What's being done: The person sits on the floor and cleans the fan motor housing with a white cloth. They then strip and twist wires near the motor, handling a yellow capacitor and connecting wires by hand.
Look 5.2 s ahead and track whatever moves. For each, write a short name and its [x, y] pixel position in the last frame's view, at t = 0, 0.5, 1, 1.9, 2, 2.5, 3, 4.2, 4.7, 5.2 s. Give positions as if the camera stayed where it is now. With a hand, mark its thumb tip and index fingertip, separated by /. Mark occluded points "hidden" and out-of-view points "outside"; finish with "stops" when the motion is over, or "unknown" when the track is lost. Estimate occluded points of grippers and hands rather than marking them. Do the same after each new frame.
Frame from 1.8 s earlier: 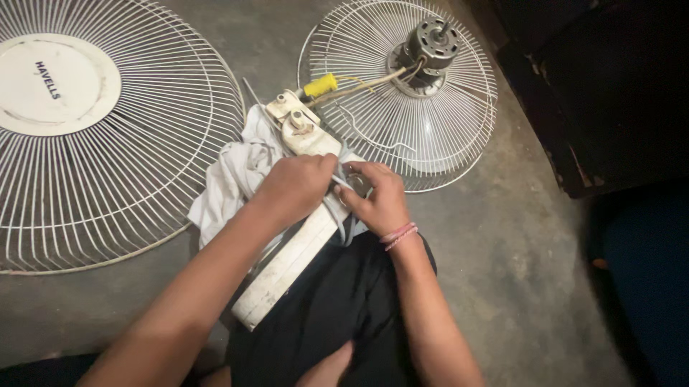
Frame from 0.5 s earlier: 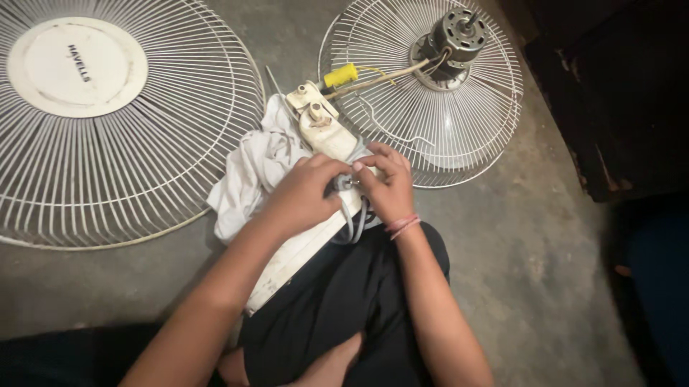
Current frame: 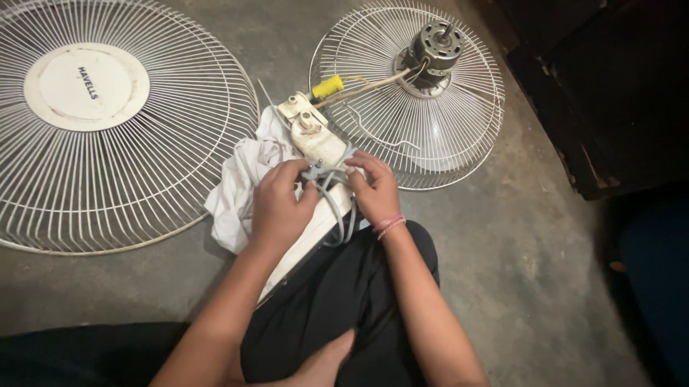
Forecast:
grey power cord with plug: [336, 199] [313, 196] [319, 192] [337, 222] [332, 218] [340, 201] [332, 191] [328, 180] [336, 174] [332, 184]
left hand: [314, 182]/[308, 165] [288, 185]/[277, 173] [323, 181]/[311, 161] [339, 180]/[341, 172] [335, 184]/[336, 167] [335, 179]/[338, 168] [322, 172]/[334, 161] [331, 166]/[332, 158] [334, 166]/[339, 158] [334, 171]/[339, 163]
right hand: [352, 173]/[349, 165] [354, 180]/[352, 175] [353, 196]/[357, 177] [355, 174]/[350, 153] [344, 187]/[346, 156] [351, 175]/[366, 158] [344, 172]/[346, 148] [348, 161]/[347, 167] [350, 163]/[354, 163] [350, 169]/[349, 169]

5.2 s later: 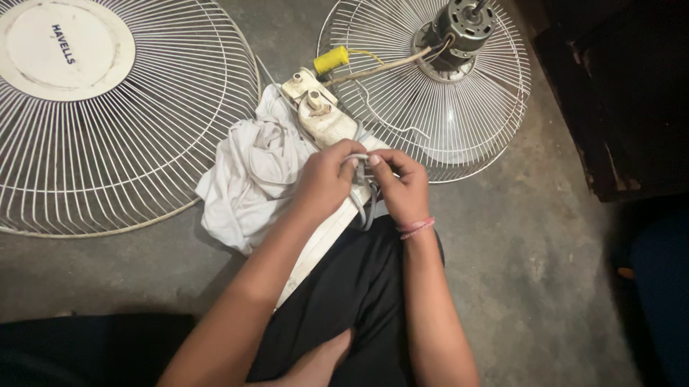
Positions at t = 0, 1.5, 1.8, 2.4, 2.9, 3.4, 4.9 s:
white cloth: [250, 174] [250, 174] [250, 174] [129, 91] [380, 203] [415, 202] [235, 255]
white plastic fan base: [326, 228] [302, 245] [298, 239] [253, 258] [170, 299] [284, 243] [137, 239]
grey power cord with plug: [364, 188] [318, 260] stops
left hand: [354, 161]/[360, 152] [271, 273]/[256, 238] [278, 240]/[243, 232] [103, 90]/[105, 60] [297, 259]/[295, 191] [278, 244]/[267, 208] [84, 254]/[122, 216]
right hand: [372, 160]/[369, 160] [363, 169]/[369, 161] [372, 158]/[374, 159] [328, 182]/[336, 163] [413, 214]/[411, 181] [478, 205]/[495, 153] [231, 228]/[237, 187]

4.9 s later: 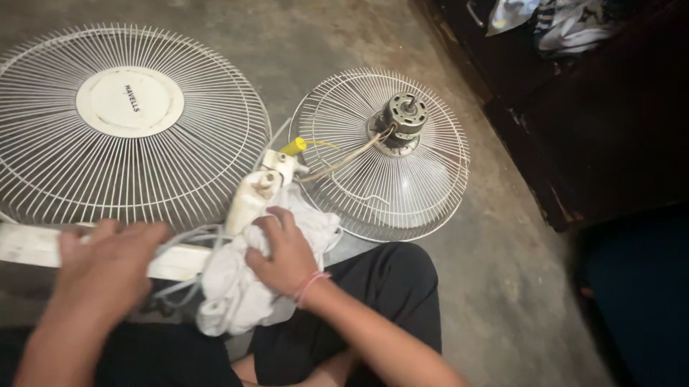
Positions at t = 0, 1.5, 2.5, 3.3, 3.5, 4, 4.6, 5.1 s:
white cloth: [253, 274] [338, 236] [386, 197] [375, 201] [351, 219] [313, 213] [321, 210] [322, 199]
white plastic fan base: [181, 258] [148, 260] [139, 269] [142, 268] [138, 271] [134, 272] stops
left hand: [132, 273]/[163, 244] [261, 253]/[237, 222] [257, 251]/[232, 228] [258, 251]/[234, 227] [258, 253]/[234, 229] [260, 251]/[234, 227] [261, 248]/[237, 225] [267, 243]/[234, 222]
right hand: [249, 255]/[256, 222] [344, 201]/[335, 181] [335, 189]/[331, 173] [321, 199]/[311, 184] [323, 182]/[310, 168] [297, 166]/[283, 157] [304, 171]/[289, 164] [328, 158]/[317, 142]

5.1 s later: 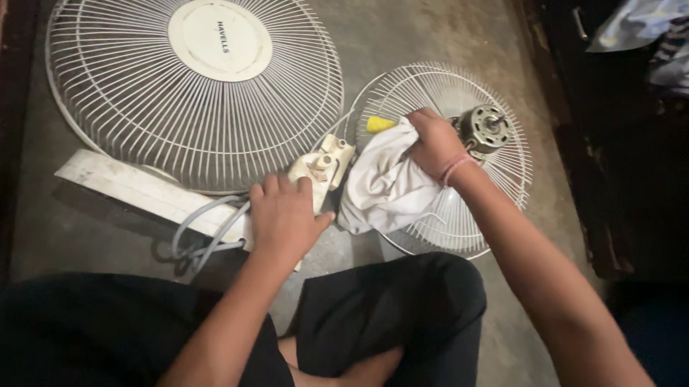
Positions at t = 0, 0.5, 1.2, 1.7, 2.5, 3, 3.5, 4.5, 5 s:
white cloth: [385, 183] [382, 235] [380, 238] [364, 244] [369, 251] [373, 258] [379, 251] [384, 240] [381, 244]
yellow capacitor: [379, 125] [361, 190] hidden hidden hidden [380, 214] [387, 209] [388, 202] [384, 209]
white plastic fan base: [199, 213] [214, 220] stops
left hand: [329, 215]/[302, 186] [348, 208]/[350, 195] [352, 200]/[350, 187] [372, 199]/[371, 205] [370, 222]/[375, 212] [381, 222]/[376, 210] [383, 220]/[381, 202] [371, 225]/[371, 203] [382, 227]/[380, 209]
right hand: [405, 144]/[398, 124] [409, 217]/[414, 197] [410, 224]/[400, 214] [372, 226]/[375, 211] [391, 219]/[386, 213] [387, 216]/[374, 217] [388, 210]/[377, 208] [394, 205]/[387, 204] [396, 209]/[389, 207]

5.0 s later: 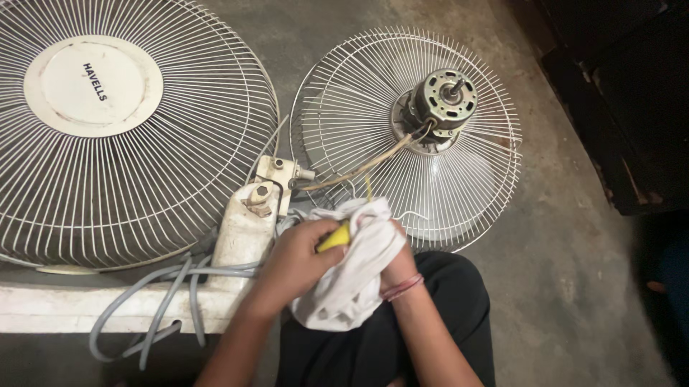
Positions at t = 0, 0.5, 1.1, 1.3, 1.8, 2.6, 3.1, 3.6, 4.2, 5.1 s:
white cloth: [353, 269] [354, 265] [345, 248] [375, 266] stops
yellow capacitor: [335, 239] [325, 251] [290, 203] [336, 215] [399, 229] [419, 222] [423, 226] [424, 226] [398, 235] [420, 217]
left hand: [346, 251]/[343, 228] [334, 262]/[334, 244] [283, 199]/[289, 199] [328, 216]/[330, 200] [357, 235]/[349, 223] [404, 176]/[400, 176] [405, 177]/[409, 176] [404, 180]/[382, 165] [408, 207]/[403, 211] [386, 214]/[377, 219]
right hand: [366, 218]/[359, 217] [357, 228]/[350, 225] [371, 270]/[367, 219] [357, 260]/[341, 213] [413, 194]/[400, 190] [442, 190]/[425, 182] [431, 191]/[416, 181] [428, 194]/[411, 193] [408, 212]/[403, 211] [442, 186]/[438, 187]

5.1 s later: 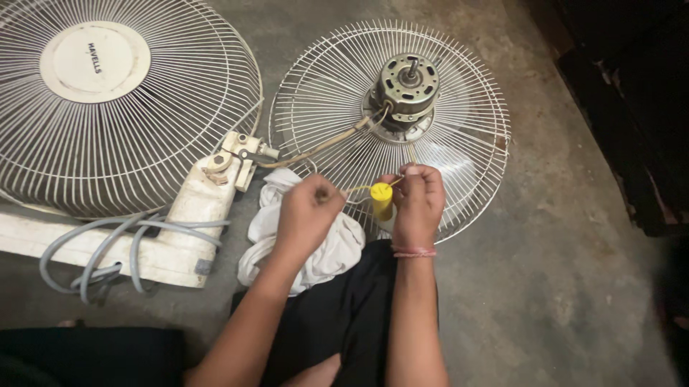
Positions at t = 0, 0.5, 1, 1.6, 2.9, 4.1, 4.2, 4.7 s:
yellow capacitor: [381, 200] [377, 214] [376, 216] hidden [371, 216] [388, 220] [389, 220] hidden
left hand: [342, 193]/[335, 198] [347, 190]/[345, 192] [334, 164]/[324, 169] [347, 187]/[338, 181] [370, 141]/[365, 144] [366, 102]/[361, 90] [371, 84]/[366, 78] [348, 134]/[359, 130]
right hand: [408, 169]/[404, 170] [395, 164]/[387, 164] [375, 171]/[377, 168] [353, 187]/[355, 183] [382, 162]/[379, 164] [343, 158]/[345, 156] [333, 166]/[335, 164] [367, 160]/[366, 163]

